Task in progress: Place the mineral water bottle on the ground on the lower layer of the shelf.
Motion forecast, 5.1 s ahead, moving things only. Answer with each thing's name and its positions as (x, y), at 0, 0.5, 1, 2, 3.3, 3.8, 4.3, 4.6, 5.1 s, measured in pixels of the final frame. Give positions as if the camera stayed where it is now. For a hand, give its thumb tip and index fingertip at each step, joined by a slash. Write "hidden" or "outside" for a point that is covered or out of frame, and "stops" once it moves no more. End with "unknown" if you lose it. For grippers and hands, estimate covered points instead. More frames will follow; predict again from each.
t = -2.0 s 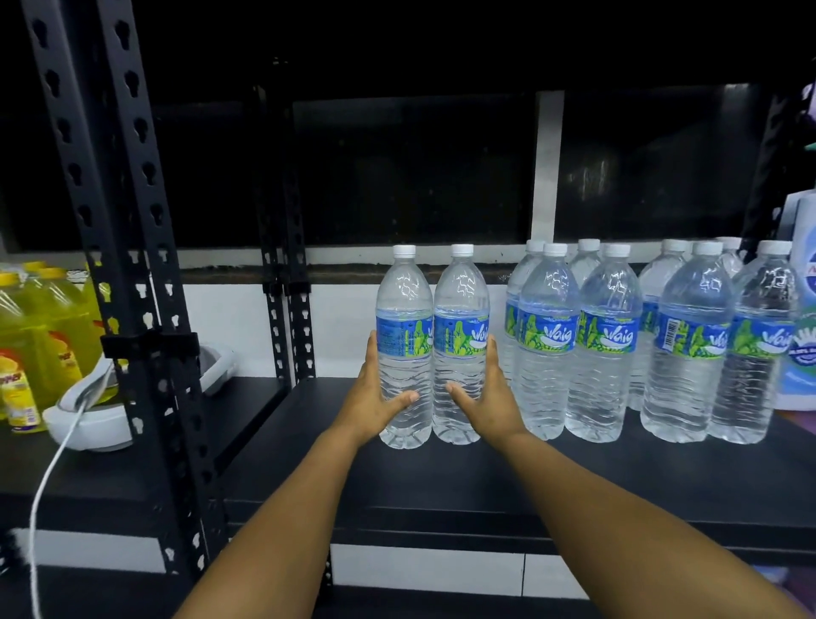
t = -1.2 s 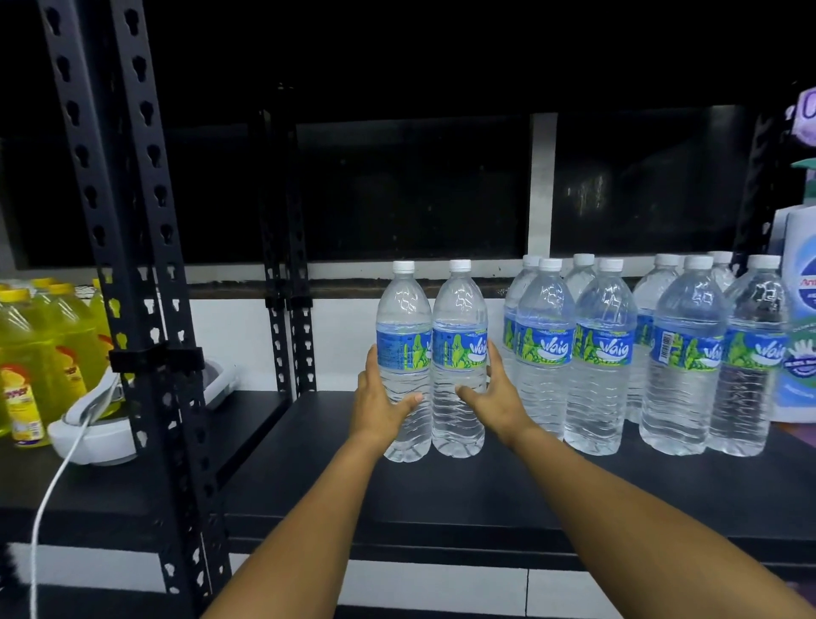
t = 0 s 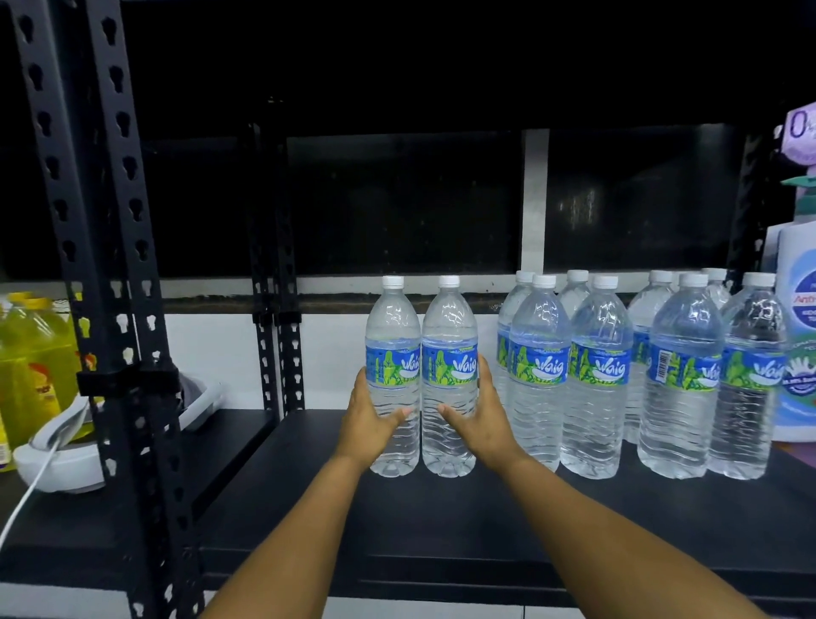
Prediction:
left hand: (411, 411)/(382, 369) (411, 416)/(372, 367) (405, 426)/(369, 367) (408, 428)/(364, 370) (405, 437)/(368, 381) (402, 489)/(381, 455) (403, 510)/(382, 480) (418, 512)/(395, 481) (474, 497)/(441, 464)
right hand: (434, 408)/(471, 352) (437, 410)/(480, 356) (432, 420)/(480, 358) (442, 424)/(481, 363) (447, 427)/(480, 375) (445, 488)/(461, 473) (454, 514)/(472, 495) (476, 518)/(490, 487) (538, 507)/(542, 468)

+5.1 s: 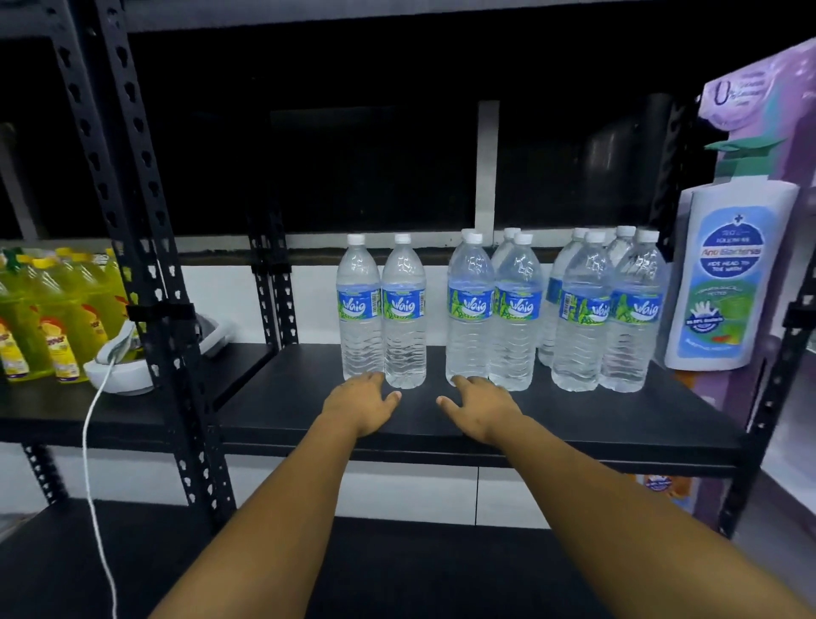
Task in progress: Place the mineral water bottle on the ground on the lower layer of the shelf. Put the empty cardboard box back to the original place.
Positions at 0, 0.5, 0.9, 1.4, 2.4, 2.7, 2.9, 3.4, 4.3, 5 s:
left hand: (398, 390)/(382, 372) (416, 290)/(395, 284) (440, 236)/(415, 236) (547, 228)/(507, 227) (687, 416)/(616, 395) (657, 529)/(596, 504) (636, 585)/(583, 556) outside outside outside
right hand: (440, 396)/(454, 376) (470, 290)/(486, 282) (513, 240)/(529, 236) (659, 231)/(664, 230) (798, 424)/(783, 416) (781, 539)/(771, 526) (764, 586)/(764, 586) outside outside outside

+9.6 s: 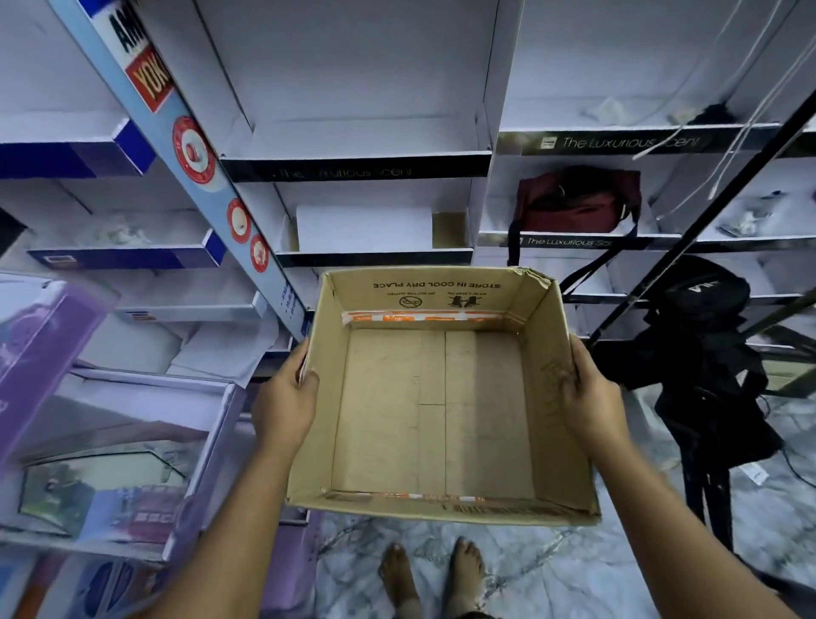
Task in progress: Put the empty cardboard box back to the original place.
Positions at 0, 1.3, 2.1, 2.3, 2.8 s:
empty brown cardboard box: (441, 396) (425, 412) (423, 419) stops
left hand: (310, 370)/(306, 338) (365, 404)/(361, 389) (368, 413)/(364, 399) (368, 413)/(364, 399) (379, 414)/(371, 400)
right hand: (568, 377)/(570, 329) (482, 402)/(487, 385) (477, 410)/(480, 393) (475, 409)/(480, 392) (464, 413)/(472, 399)

